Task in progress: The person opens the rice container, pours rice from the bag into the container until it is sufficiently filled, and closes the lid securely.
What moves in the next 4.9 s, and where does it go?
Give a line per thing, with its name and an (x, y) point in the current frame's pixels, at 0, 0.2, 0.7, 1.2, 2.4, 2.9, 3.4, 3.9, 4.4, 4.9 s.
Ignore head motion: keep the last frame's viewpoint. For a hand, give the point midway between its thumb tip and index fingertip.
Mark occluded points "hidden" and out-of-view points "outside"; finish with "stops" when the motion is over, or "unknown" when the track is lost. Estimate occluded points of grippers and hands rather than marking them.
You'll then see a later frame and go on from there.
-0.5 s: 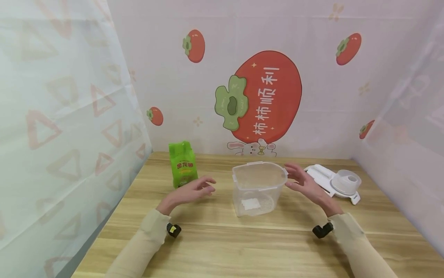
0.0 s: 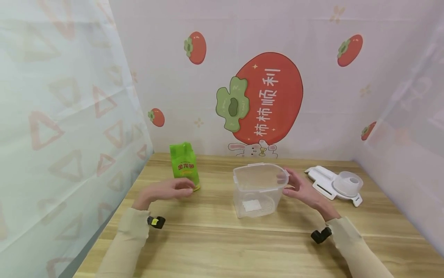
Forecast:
green rice bag: (185, 168) (185, 168) (185, 168) (185, 168) (185, 168) (185, 167) (186, 166) (197, 167) (211, 163) (221, 160)
left hand: (192, 192) (180, 187) (175, 171) (186, 168) (190, 180) (189, 180) (190, 178) (195, 180) (203, 172) (207, 167)
right hand: (282, 181) (281, 183) (278, 182) (273, 184) stops

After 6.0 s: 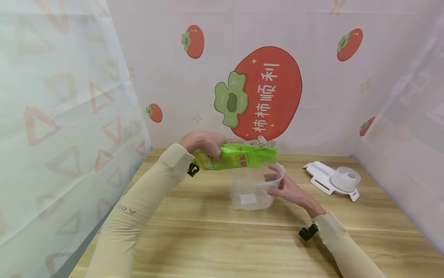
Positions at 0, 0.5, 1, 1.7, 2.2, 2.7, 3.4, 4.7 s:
green rice bag: (234, 157) (241, 157) (245, 157) stops
left hand: (218, 160) (224, 160) (235, 155) (225, 158) (223, 157) (226, 154) (225, 155) (229, 156)

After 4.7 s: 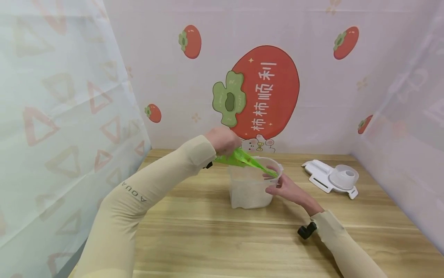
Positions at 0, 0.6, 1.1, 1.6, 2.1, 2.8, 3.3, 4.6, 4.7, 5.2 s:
left hand: (226, 155) (233, 160) (256, 157) (253, 154) (246, 154) (241, 152) (242, 150) (240, 153) (241, 153) (244, 152)

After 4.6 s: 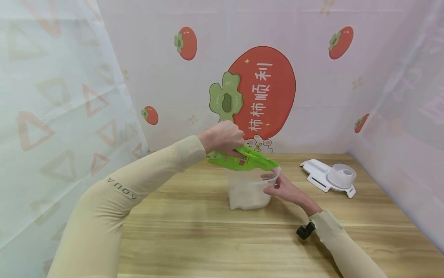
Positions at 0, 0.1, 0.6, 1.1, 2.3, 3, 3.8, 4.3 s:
left hand: (237, 153) (238, 153) (242, 153) (243, 152) (244, 156) (244, 153) (243, 148) (247, 149)

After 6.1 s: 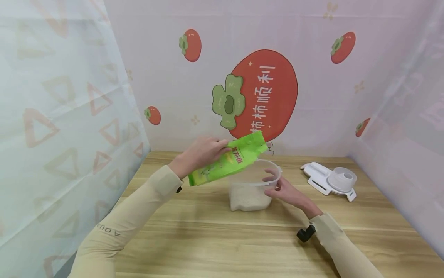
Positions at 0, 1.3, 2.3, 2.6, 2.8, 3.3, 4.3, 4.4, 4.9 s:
green rice bag: (228, 160) (201, 172) (192, 182) stops
left hand: (227, 152) (195, 166) (184, 177) (182, 180) (180, 180) (185, 175) (227, 175) (228, 175) (237, 178)
right hand: (266, 182) (265, 182) (266, 182) (266, 182) (266, 182) (267, 182) (271, 183) (273, 183) (289, 174)

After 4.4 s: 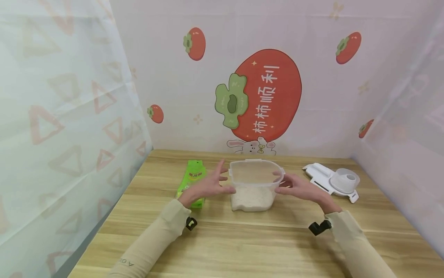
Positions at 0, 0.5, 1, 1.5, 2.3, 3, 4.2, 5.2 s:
white container lid with measuring cup: (332, 181) (332, 181) (332, 181) (332, 181) (332, 181) (331, 180) (318, 169) (288, 164)
left hand: (231, 175) (240, 178) (241, 181) stops
right hand: (275, 183) (292, 174) (306, 167) (313, 163) (336, 173) (337, 173) (331, 159) (307, 149)

